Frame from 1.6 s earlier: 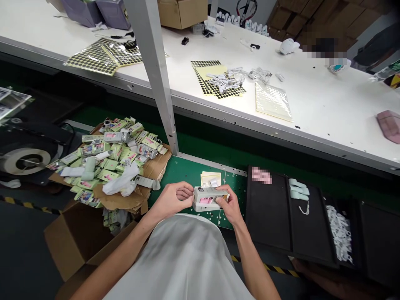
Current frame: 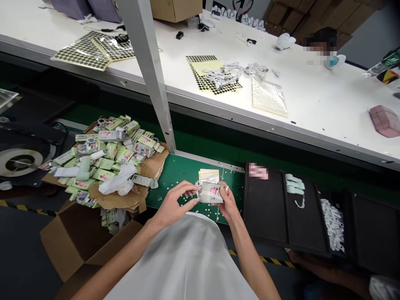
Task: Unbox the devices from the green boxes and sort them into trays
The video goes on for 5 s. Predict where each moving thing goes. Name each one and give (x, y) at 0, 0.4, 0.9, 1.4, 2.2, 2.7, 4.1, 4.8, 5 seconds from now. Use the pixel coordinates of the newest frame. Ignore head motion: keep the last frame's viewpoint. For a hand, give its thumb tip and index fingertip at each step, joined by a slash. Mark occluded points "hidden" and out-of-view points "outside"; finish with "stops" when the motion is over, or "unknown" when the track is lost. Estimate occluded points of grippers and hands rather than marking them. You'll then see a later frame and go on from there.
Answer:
small printed product box with torn flap: (211, 193) (210, 197) (209, 197) (210, 199) (220, 199) (218, 194) (201, 195) (204, 196) (204, 196)
left hand: (197, 198)/(200, 191) (198, 204)/(202, 199) (198, 190)/(192, 202) (201, 184)/(200, 195) (207, 183)/(206, 195) (191, 175)/(199, 193) (198, 185)/(194, 194) (190, 177)/(186, 186) (188, 176)/(185, 174)
right hand: (220, 187)/(218, 185) (218, 191)/(216, 189) (219, 191)/(215, 190) (217, 188)/(202, 190) (206, 199)/(206, 198) (208, 192)/(206, 193) (205, 196)/(202, 183) (202, 196)/(200, 186) (204, 191)/(201, 187)

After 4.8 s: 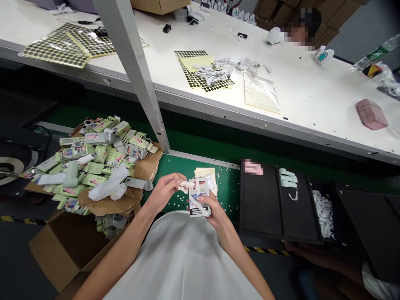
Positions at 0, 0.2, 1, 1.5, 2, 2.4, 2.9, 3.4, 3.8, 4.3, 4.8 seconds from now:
small printed product box with torn flap: (199, 197) (199, 198) (197, 201) (198, 200) (198, 199) (198, 200) (200, 206) (191, 213) (194, 202) (193, 198) (191, 202)
left hand: (184, 179)/(179, 189) (182, 178)/(178, 176) (193, 197)/(194, 200) (194, 198)/(194, 194) (193, 194)/(194, 197) (194, 190)/(194, 189) (184, 176)/(182, 185) (189, 172)/(183, 182) (169, 169)/(186, 169) (189, 199)/(184, 200) (189, 207)/(184, 205)
right hand: (197, 197)/(195, 187) (199, 192)/(196, 187) (197, 188)/(192, 185) (200, 188)/(195, 185) (197, 187)/(193, 184) (200, 185)/(194, 183) (198, 201)/(192, 195) (195, 223)/(183, 198) (194, 209)/(190, 188) (197, 203)/(194, 182) (200, 201)/(190, 188)

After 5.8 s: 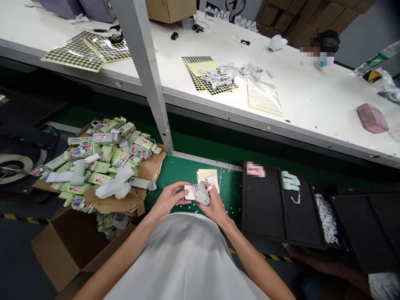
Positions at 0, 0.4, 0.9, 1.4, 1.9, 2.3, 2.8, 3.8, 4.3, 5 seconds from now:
small printed product box with torn flap: (199, 194) (197, 189) (184, 190) (181, 198) (183, 194) (195, 200) (208, 195) (207, 175) (162, 205) hidden
white device: hidden hidden hidden hidden hidden hidden hidden (162, 212) (117, 251) outside
white plastic sleeve: hidden hidden hidden hidden hidden hidden hidden (162, 212) (117, 252) outside
left hand: (190, 190)/(191, 186) (187, 193)/(190, 197) (184, 178)/(189, 181) (179, 183)/(182, 184) (177, 178)/(184, 183) (187, 186)/(191, 190) (192, 186)/(194, 189) (164, 196)/(164, 198) (121, 225)/(119, 228) outside
right hand: (198, 200)/(199, 183) (206, 196)/(199, 179) (193, 191)/(183, 180) (184, 196)/(172, 181) (170, 210)/(174, 182) (183, 215)/(191, 190) (203, 211)/(209, 186) (222, 170)/(210, 169) (169, 193)/(165, 199) outside

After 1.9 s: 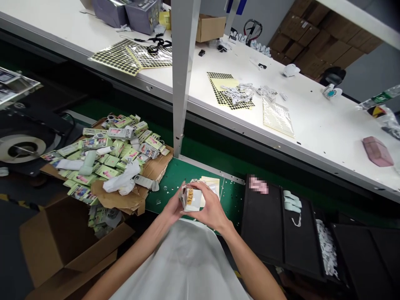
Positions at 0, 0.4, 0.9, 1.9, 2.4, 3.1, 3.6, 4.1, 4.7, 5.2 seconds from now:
small printed product box with torn flap: (192, 198) (203, 206) (217, 203) (216, 183) (167, 206) hidden hidden hidden hidden hidden
white device: hidden hidden hidden (169, 213) (127, 243) (71, 294) (127, 242) (151, 224) (167, 215) (200, 212)
white plastic sleeve: hidden hidden hidden (168, 214) (120, 248) outside (114, 251) (142, 230) (161, 219) (199, 216)
left hand: (187, 182)/(193, 187) (195, 191)/(198, 196) (200, 191)/(202, 194) (172, 197)/(172, 199) (127, 220)/(125, 223) outside (74, 265)/(73, 256) outside (148, 208)/(156, 202) (201, 201)/(206, 205)
right hand: (181, 212)/(187, 184) (193, 219)/(202, 195) (214, 217)/(220, 194) (232, 180)/(220, 177) (175, 195)/(171, 200) outside (109, 263)/(116, 255) (134, 239)/(146, 235) (162, 213)/(165, 217) (211, 207)/(211, 198)

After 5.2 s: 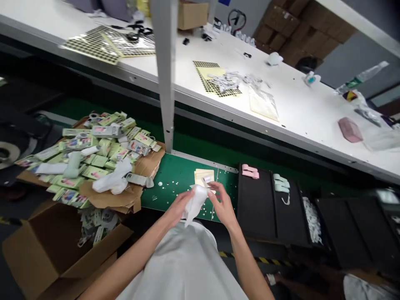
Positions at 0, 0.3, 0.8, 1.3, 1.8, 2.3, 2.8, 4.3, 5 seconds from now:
small printed product box with open flap: (137, 179) (137, 179) (137, 179) (137, 179) (137, 179) (137, 179) (137, 179) (136, 184) (178, 169)
white device: (196, 201) (203, 204) (203, 204) (203, 199) (200, 183) (201, 188) stops
white plastic sleeve: (195, 204) (204, 206) (205, 205) (231, 193) (241, 198) (207, 200) hidden hidden hidden
left hand: (196, 189)/(201, 194) (205, 190)/(211, 195) (209, 191)/(211, 195) (205, 192)/(209, 190) (204, 182)/(202, 180) (210, 193)/(210, 190) unknown
right hand: (206, 193)/(206, 186) (215, 188)/(210, 191) (217, 191)/(221, 202) (256, 181)/(250, 189) (258, 200)/(263, 214) (211, 199)/(213, 205) (186, 206)/(184, 206) (139, 192)/(140, 182) (165, 172)/(174, 166)

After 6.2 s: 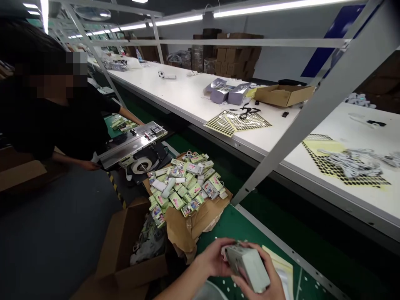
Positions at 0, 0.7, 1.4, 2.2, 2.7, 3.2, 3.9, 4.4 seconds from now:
small printed product box with open flap: (246, 267) (256, 242) (199, 228) hidden hidden hidden hidden hidden
pink device with strap: hidden (208, 247) (151, 296) (210, 255) (243, 232) outside outside outside
left hand: (234, 240)/(236, 245) (211, 232)/(211, 228) (158, 264)/(158, 266) unknown
right hand: (236, 271)/(248, 246) (272, 234)/(260, 228) (201, 216)/(194, 215) (90, 289)/(75, 290) unknown

